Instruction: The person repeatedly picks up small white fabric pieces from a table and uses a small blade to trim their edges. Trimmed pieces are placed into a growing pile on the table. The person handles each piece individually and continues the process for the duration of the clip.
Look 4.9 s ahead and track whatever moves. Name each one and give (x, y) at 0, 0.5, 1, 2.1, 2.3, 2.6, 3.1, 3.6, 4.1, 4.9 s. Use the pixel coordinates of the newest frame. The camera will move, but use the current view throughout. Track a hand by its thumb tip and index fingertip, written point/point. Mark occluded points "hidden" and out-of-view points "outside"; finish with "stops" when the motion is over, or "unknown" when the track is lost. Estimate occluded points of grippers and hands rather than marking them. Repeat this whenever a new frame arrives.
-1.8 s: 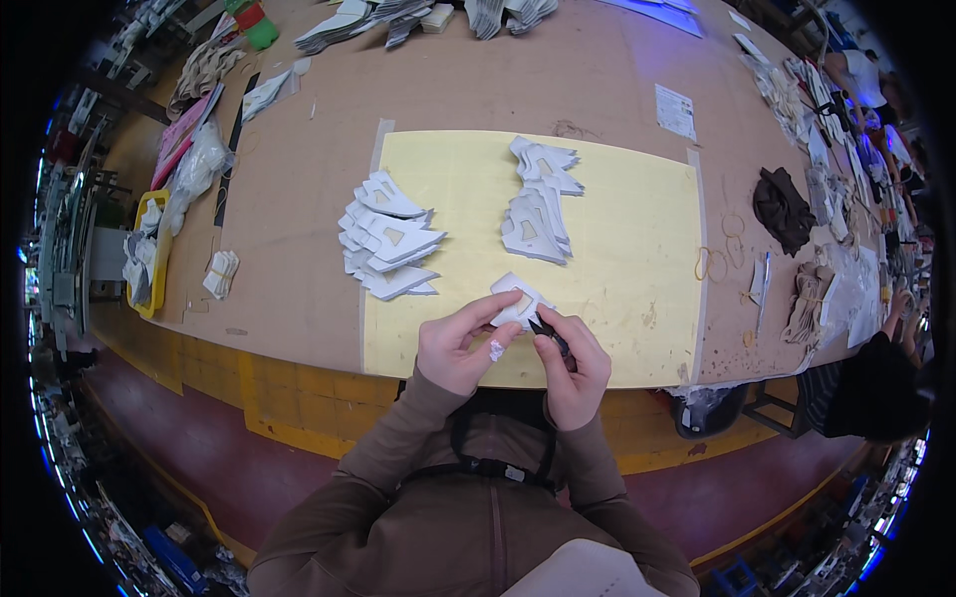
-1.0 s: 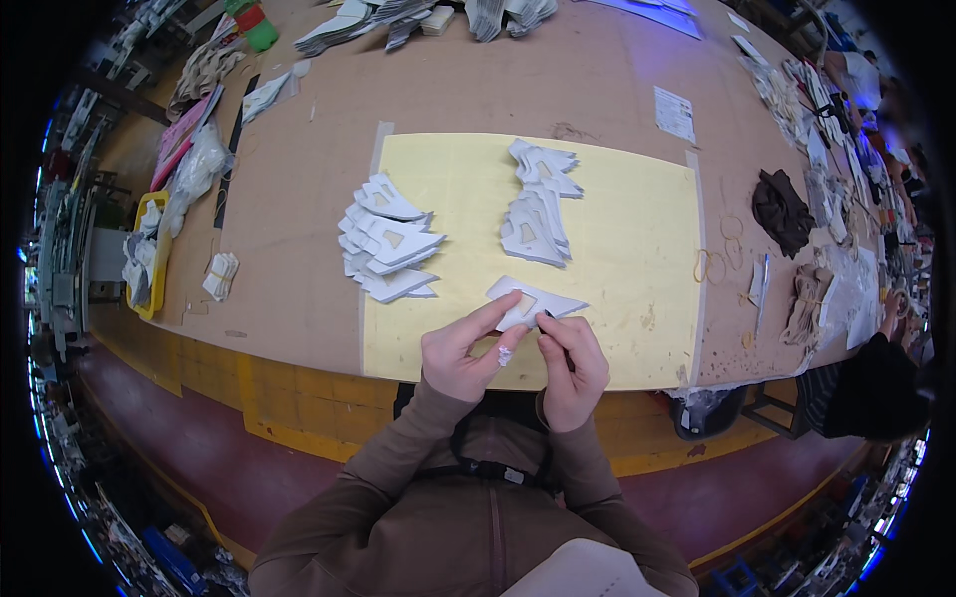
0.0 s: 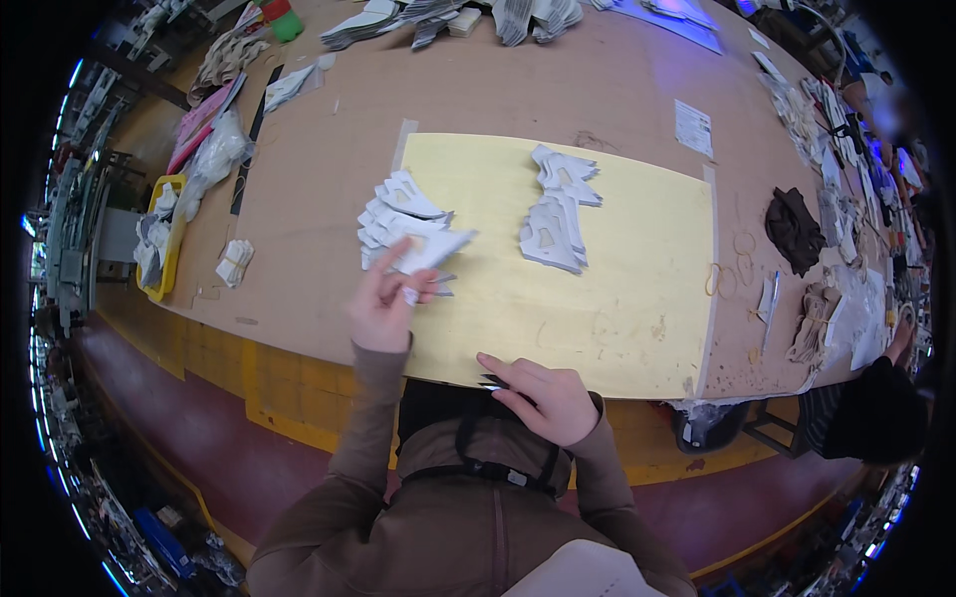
black thread snips: (500, 385) (549, 376) (564, 342) (552, 347) (554, 349) (559, 352) (559, 337) (582, 348) (523, 367) (572, 373)
white fabric piece with cutout: (430, 248) (402, 221) (402, 221) (402, 221) (402, 221) (402, 221) (402, 221) (402, 221) (402, 221) hidden
white fabric piece with cutout: (550, 240) (541, 240) (532, 311) (537, 320) (535, 321) (536, 323) (539, 319) (540, 313) (537, 305) (401, 226)
left hand: (417, 276)/(411, 244) (535, 250)/(523, 220) (527, 315)/(528, 298) (526, 344)/(526, 310) (527, 346)/(529, 314) (527, 347)/(528, 317) (521, 346)/(516, 308) (532, 337)/(526, 301) (522, 326)/(522, 290) (412, 241)/(412, 234)
right hand: (505, 394)/(488, 357) (542, 383)/(536, 352) (554, 351)/(561, 317) (545, 355)/(550, 323) (544, 355)/(549, 323) (540, 355)/(550, 322) (542, 348)/(541, 327) (569, 360)/(572, 333) (528, 378)/(515, 346) (554, 378)/(553, 346)

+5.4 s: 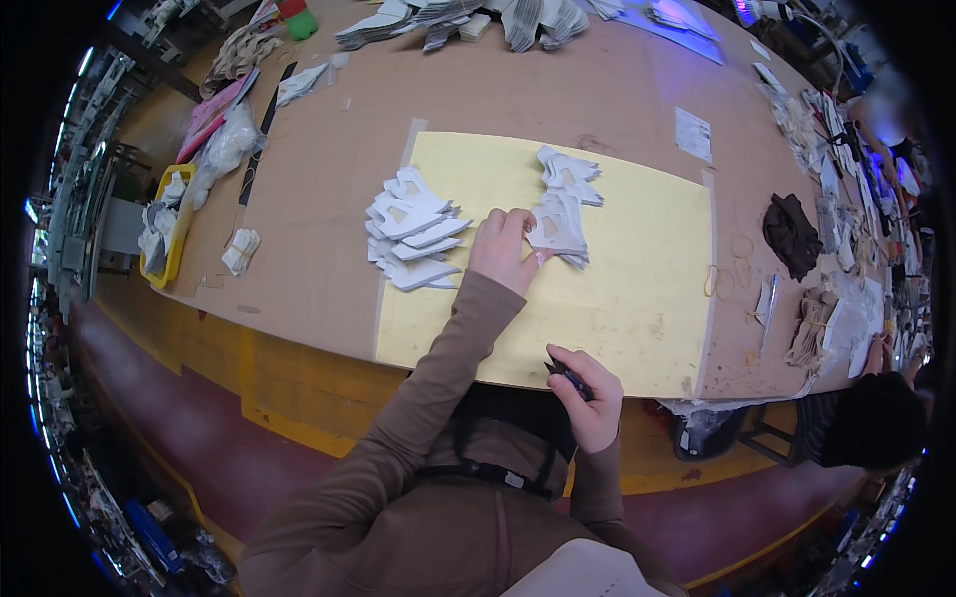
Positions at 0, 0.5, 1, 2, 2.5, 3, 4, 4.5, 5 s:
black thread snips: (569, 376) (572, 349) (558, 347) (565, 339) (550, 351) (564, 369) (556, 347) stops
white fabric piece with cutout: (554, 231) (559, 307) (548, 314) (550, 316) (544, 307) (534, 308) (537, 312) stops
left hand: (544, 250)/(529, 223) (543, 316)/(526, 302) (527, 334)/(508, 286) (527, 341)/(489, 293) (532, 326)/(502, 285) (518, 326)/(496, 279) (523, 328)/(522, 284) (521, 335)/(522, 294) (523, 340)/(517, 292)
right hand: (547, 380)/(548, 348) (559, 356)/(565, 324) (549, 352)/(554, 322) (543, 346)/(551, 320) (537, 364)/(537, 337) (546, 378)/(543, 341) (547, 351)/(551, 320) stops

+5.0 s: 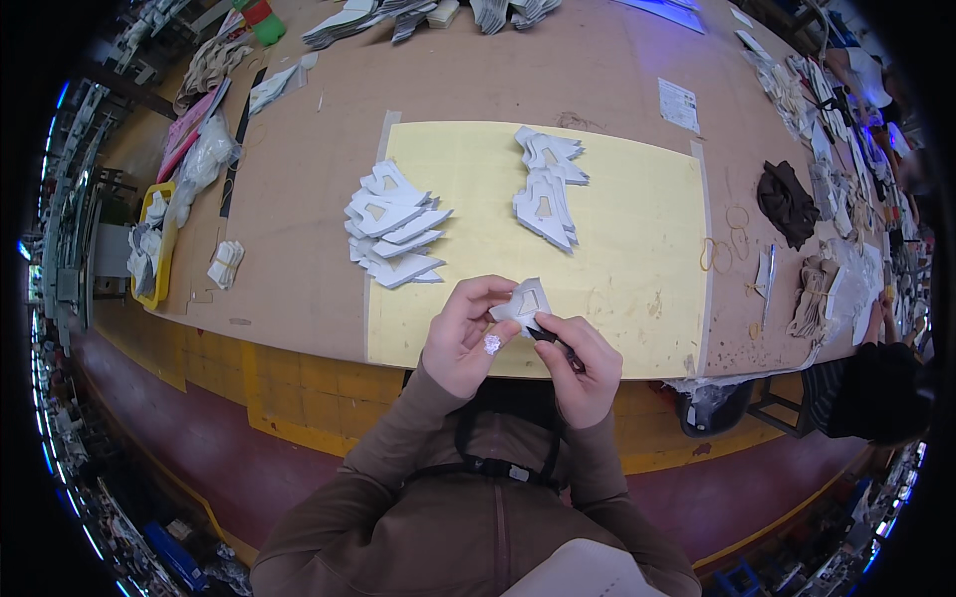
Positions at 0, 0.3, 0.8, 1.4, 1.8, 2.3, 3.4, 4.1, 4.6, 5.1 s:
black thread snips: (553, 340) (543, 328) (565, 328) (526, 355) (563, 344) (573, 350) (558, 341) stops
white fabric piece with cutout: (526, 304) (530, 304) (531, 298) (387, 226) (386, 211) stops
white fabric piece with cutout: (545, 212) (545, 212) (545, 212) (545, 212) (545, 212) (545, 209) (539, 315) (538, 320) stops
left hand: (515, 330)/(506, 281) (516, 328)/(506, 280) (520, 315)/(501, 272) (383, 244)/(370, 226) (392, 221)/(365, 196) (534, 249)/(527, 210) (524, 332)/(527, 299) (522, 338)/(528, 308) (519, 344)/(519, 307) (517, 343)/(513, 311)
right hand: (539, 343)/(541, 313) (540, 340)/(540, 311) (549, 346)/(554, 320) (523, 364)/(515, 325) (551, 353)/(555, 314) (558, 357)/(564, 325) (550, 347)/(555, 313) (548, 352)/(553, 320) stops

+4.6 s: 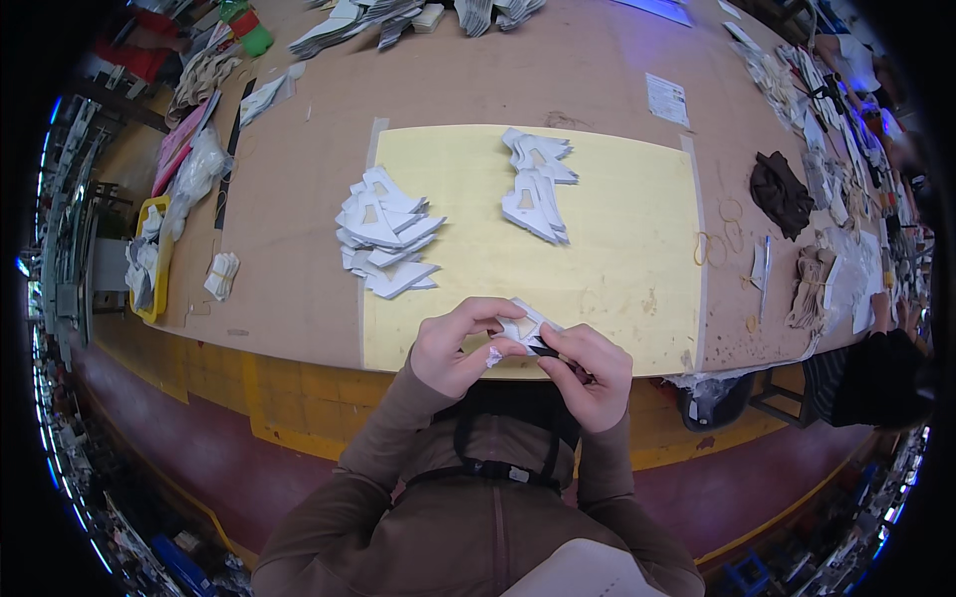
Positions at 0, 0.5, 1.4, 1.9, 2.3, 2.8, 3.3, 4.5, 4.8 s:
white fabric piece with cutout: (526, 325) (523, 324) (527, 322) (529, 320) (530, 316) (532, 316) (522, 306) (520, 327) (519, 324)
left hand: (512, 346)/(510, 309) (510, 345)/(504, 314) (516, 345)/(504, 313) (517, 341)/(510, 308) (516, 336)/(508, 303) (519, 342)/(504, 301) (510, 321)/(500, 286) (513, 352)/(508, 314) (512, 348)/(509, 312)
right hand: (543, 359)/(544, 327) (537, 356)/(539, 322) (544, 353)/(548, 317) (537, 353)/(538, 320) (538, 344)/(531, 321) (557, 344)/(548, 323) (524, 368)/(505, 340) (541, 364)/(540, 332) (540, 359)/(537, 327)

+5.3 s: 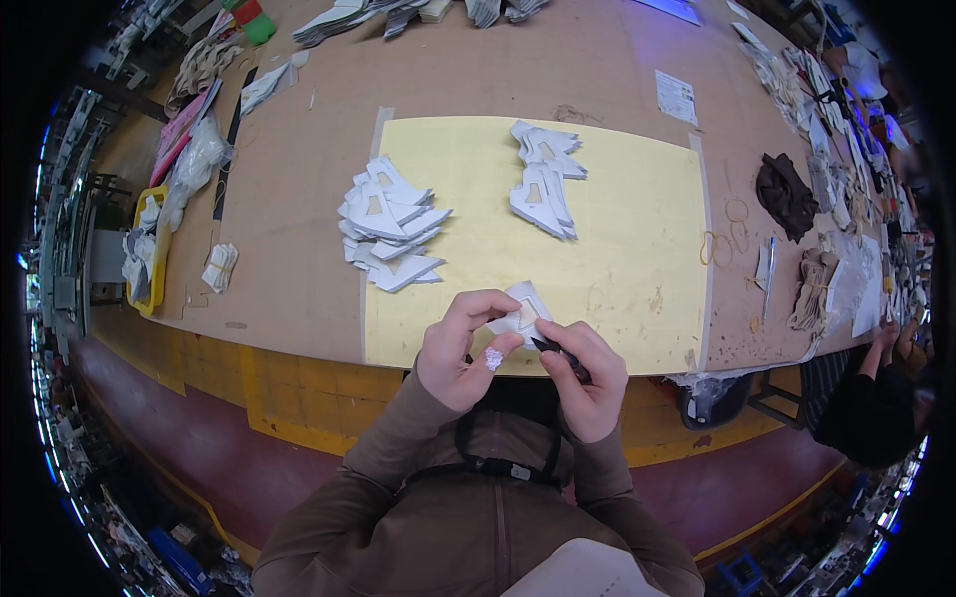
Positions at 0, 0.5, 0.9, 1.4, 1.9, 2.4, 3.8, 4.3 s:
black thread snips: (557, 351) (553, 328) (564, 342) (532, 354) (553, 345) (555, 348) (543, 343) (578, 331)
right hand: (543, 354)/(542, 321) (544, 346)/(539, 320) (553, 343)/(546, 321) (533, 370)/(518, 343) (546, 352)/(549, 319) (548, 356)/(550, 322) (545, 351)/(543, 324) (559, 347)/(557, 324)

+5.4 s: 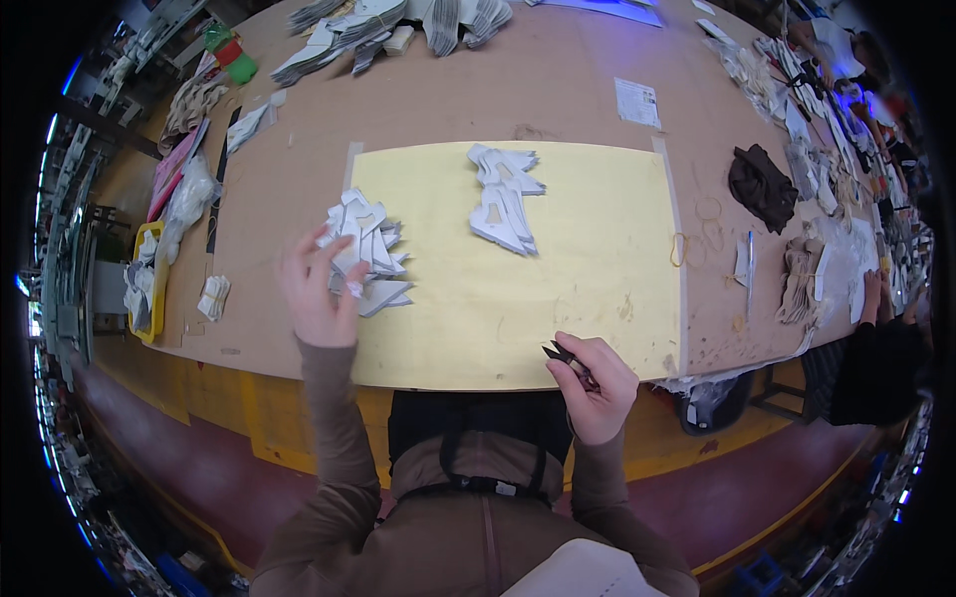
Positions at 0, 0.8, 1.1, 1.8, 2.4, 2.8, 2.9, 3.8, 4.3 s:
black thread snips: (569, 361) (573, 368) (593, 373) (541, 343) (540, 352) (536, 356) (536, 356) (545, 349) (506, 368)
white fabric piece with cutout: (499, 221) (499, 221) (494, 219) (516, 313) (519, 327) (518, 330) (517, 330) (516, 319) (473, 317)
left hand: (370, 274)/(356, 245) (474, 317)/(471, 314) (485, 226)/(471, 205) (501, 325)/(497, 304) (504, 346)/(489, 318) (500, 348)/(486, 320) (500, 349)/(484, 323) (498, 338)/(480, 312) (458, 330)/(449, 312)
right hand: (548, 362)/(559, 335) (573, 363)/(576, 361) (574, 368)/(589, 355) (534, 351)/(537, 322) (535, 358)/(538, 331) (536, 363)/(534, 338) (535, 363)/(534, 337) (545, 368)/(536, 342) (511, 377)/(497, 350)

